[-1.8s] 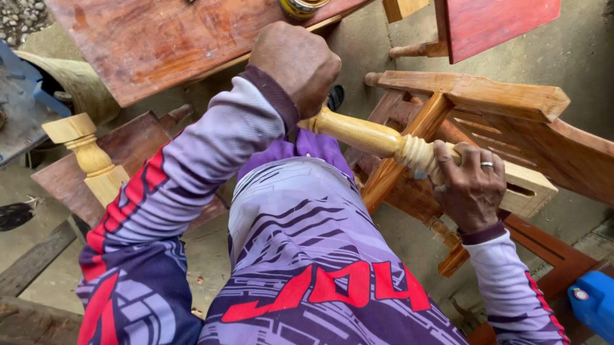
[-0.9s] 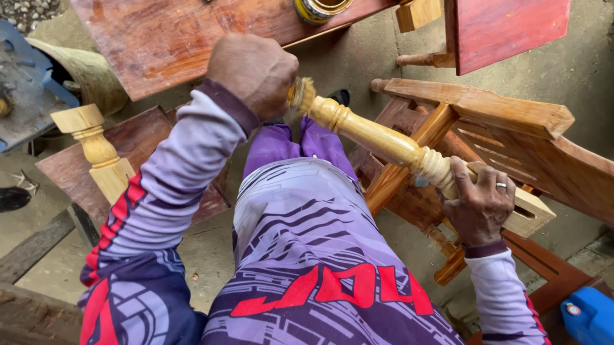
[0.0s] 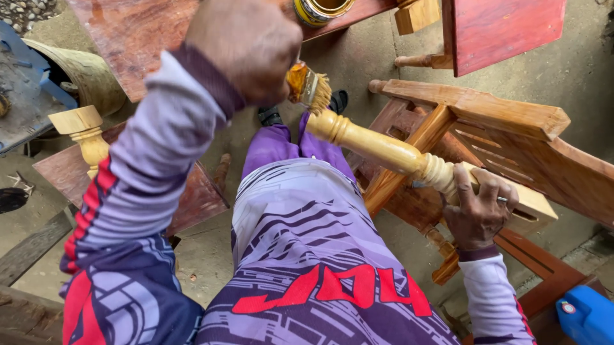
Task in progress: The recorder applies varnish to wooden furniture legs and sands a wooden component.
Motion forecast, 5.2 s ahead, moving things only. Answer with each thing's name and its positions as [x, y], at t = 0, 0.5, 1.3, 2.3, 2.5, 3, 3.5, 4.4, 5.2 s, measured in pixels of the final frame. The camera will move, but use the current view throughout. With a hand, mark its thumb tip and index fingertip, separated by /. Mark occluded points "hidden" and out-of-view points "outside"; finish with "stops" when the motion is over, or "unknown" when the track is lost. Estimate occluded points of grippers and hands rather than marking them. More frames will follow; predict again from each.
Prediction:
turned wooden furniture leg: [432, 170] [451, 171] [447, 164] [427, 163] [422, 165] [413, 157] [432, 106] [432, 103] [379, 120]
paintbrush with orange handle: [298, 82] [288, 88] [290, 86] [322, 87] [320, 86] [313, 106] [334, 107] [319, 98] [262, 62]
left hand: [273, 69]/[272, 56] [259, 81]/[273, 65] [265, 83]/[278, 69] [308, 89]/[295, 88] [300, 87]/[291, 87] [285, 97]/[276, 106] [313, 133]/[311, 106] [333, 156]/[311, 123] [269, 135]/[256, 94]
right hand: [450, 189]/[458, 166] [475, 182]/[482, 170] [472, 182]/[475, 163] [422, 189]/[450, 163] [413, 190]/[444, 161] [400, 192]/[433, 160] [425, 157]/[417, 131] [403, 134]/[391, 96] [394, 148]/[426, 93]

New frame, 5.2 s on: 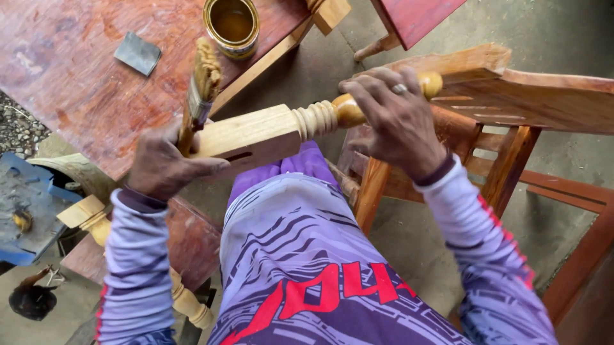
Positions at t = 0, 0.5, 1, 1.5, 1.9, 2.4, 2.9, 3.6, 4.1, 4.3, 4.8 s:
turned wooden furniture leg: [321, 117] [310, 154] [318, 127] [331, 123] [334, 133] [340, 129] [349, 141] [341, 143] [338, 141] [330, 138] [311, 123]
paintbrush with orange handle: [196, 103] [211, 103] [254, 129] [279, 126] [260, 69] [303, 118] [258, 74] [262, 92] [297, 133] [245, 111] [200, 102]
left hand: [226, 165]/[203, 133] [217, 162]/[194, 132] [261, 151]/[226, 140] [273, 142]/[239, 140] [241, 77]/[225, 91] [289, 121]/[275, 136] [255, 86]/[236, 93] [267, 108]/[249, 106] [274, 128]/[264, 134] [241, 119]/[225, 125] [188, 116]/[178, 127]
right hand: [349, 137]/[353, 77] [334, 184]/[316, 143] [326, 153]/[321, 142] [344, 144]/[329, 140] [335, 154]/[333, 146] [340, 150]/[340, 142] [350, 161]/[348, 151] [338, 159]/[345, 147] [336, 161]/[339, 152] [328, 157]/[338, 140] [308, 143]/[321, 119]

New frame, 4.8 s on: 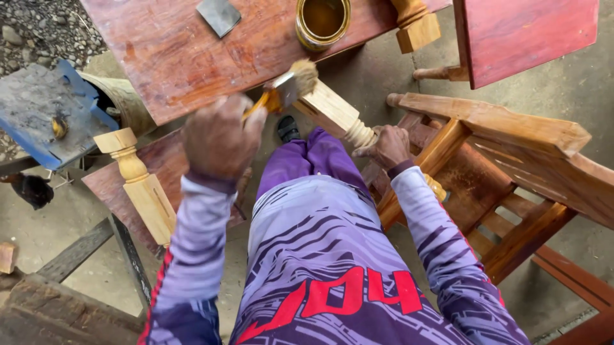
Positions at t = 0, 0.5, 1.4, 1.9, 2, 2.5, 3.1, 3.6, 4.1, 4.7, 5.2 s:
turned wooden furniture leg: [360, 135] [363, 139] [367, 138] [369, 138] [369, 138] [369, 137] [362, 127] [362, 126] [363, 125] [351, 121] [350, 128]
paintbrush with orange handle: [275, 96] hidden hidden [309, 10] [307, 13] [297, 6] [282, 18] [294, 9] [279, 11] [306, 107] [287, 97]
left hand: [261, 107]/[247, 113] outside outside outside outside [289, 16]/[281, 7] [270, 25]/[265, 32] [281, 2]/[276, 21] [259, 6]/[261, 29] [283, 93]/[280, 93] [270, 85]/[266, 83]
right hand: [350, 154]/[369, 134] [351, 161]/[370, 141] [354, 160]/[377, 137] [355, 161]/[378, 137] [355, 160]/[377, 138] [355, 159]/[377, 134] [351, 150]/[373, 129] [351, 149]/[373, 126] [351, 148]/[373, 127] [343, 141]/[364, 124] [342, 146]/[362, 127]

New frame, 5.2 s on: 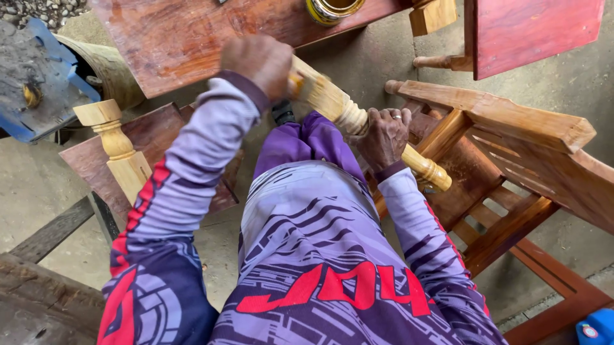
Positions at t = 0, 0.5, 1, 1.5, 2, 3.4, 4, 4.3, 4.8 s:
turned wooden furniture leg: [355, 119] [354, 121] [352, 122] [349, 127] [351, 128] [356, 127] [369, 135] [366, 145] [366, 150]
paintbrush with orange handle: [295, 83] [299, 88] [304, 92] [313, 119] [292, 106] [297, 119] [261, 69] [271, 85] [284, 99]
left hand: [278, 70]/[273, 67] [318, 106]/[312, 109] [297, 84]/[286, 77] [302, 118]/[294, 128] [286, 112]/[265, 115] [289, 127]/[272, 129] [260, 90]/[238, 88] [260, 94]/[234, 104] [276, 103]/[253, 96]
right hand: [346, 137]/[368, 119] [343, 140]/[370, 125] [342, 141]/[367, 123] [337, 152]/[356, 129] [341, 145]/[357, 132] [364, 141]/[357, 143] [384, 143]/[361, 143] [381, 148]/[361, 146] [382, 155]/[358, 155]

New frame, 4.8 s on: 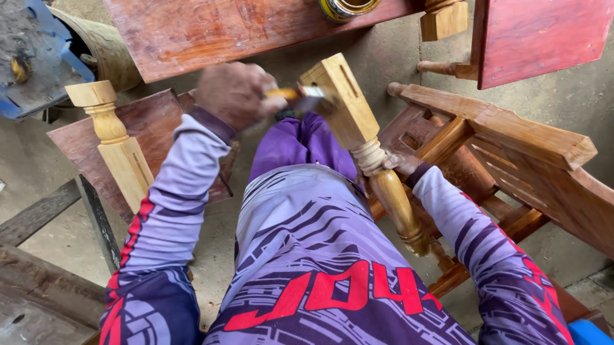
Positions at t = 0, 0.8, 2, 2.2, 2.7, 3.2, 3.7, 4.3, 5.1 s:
turned wooden furniture leg: [369, 155] [371, 155] [367, 134] [366, 130] [364, 133] [366, 125] [374, 138] [377, 140] [390, 138]
paintbrush with orange handle: [296, 95] [265, 71] [304, 114] [314, 109] [298, 106] [296, 109] [275, 105] [323, 124] [290, 98]
left hand: [287, 99]/[264, 88] [250, 79]/[229, 84] [289, 110]/[273, 112] [306, 107]/[293, 101] [290, 101]/[278, 103] [284, 107]/[263, 101] [261, 106]/[245, 104] [307, 118]/[289, 116] [276, 91]/[258, 79]
right hand: [385, 162]/[360, 159] [384, 171]/[361, 161] [361, 147]/[379, 132] [367, 140]/[382, 124] [365, 133]/[382, 119] [366, 130]/[381, 113] [369, 149]/[389, 129] [376, 137]/[391, 124] [390, 138]/[400, 124]

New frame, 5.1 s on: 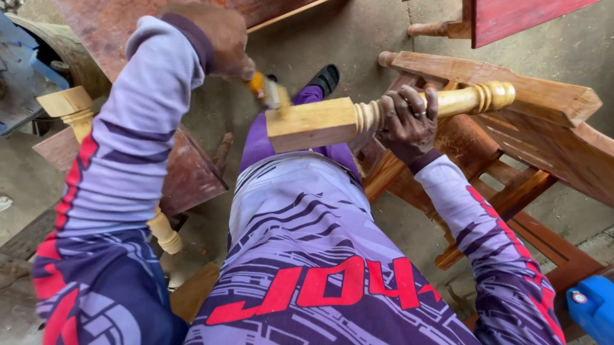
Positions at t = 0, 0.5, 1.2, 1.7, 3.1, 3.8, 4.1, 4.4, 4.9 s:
turned wooden furniture leg: [376, 116] [380, 115] [379, 113] [366, 119] [377, 120] [354, 113] [349, 104] [345, 101] [352, 107]
paintbrush with orange handle: [261, 86] [249, 96] [246, 94] [311, 98] [232, 89] [311, 108] [331, 75] [314, 102] [315, 122]
left hand: [245, 81]/[224, 70] [232, 86]/[206, 86] [234, 92]/[207, 82] [301, 91]/[279, 83] [214, 85]/[182, 81] [305, 110]/[291, 119] [317, 81]/[303, 90] [300, 111]/[290, 119] [304, 142]/[285, 138]
right hand: [377, 115]/[385, 99] [373, 116]/[392, 98] [374, 115]/[389, 97] [371, 114]/[375, 103] [366, 124]/[387, 104] [352, 113]/[364, 102] [355, 106]/[361, 97] [333, 116]/[360, 104] [352, 124]/[349, 118]

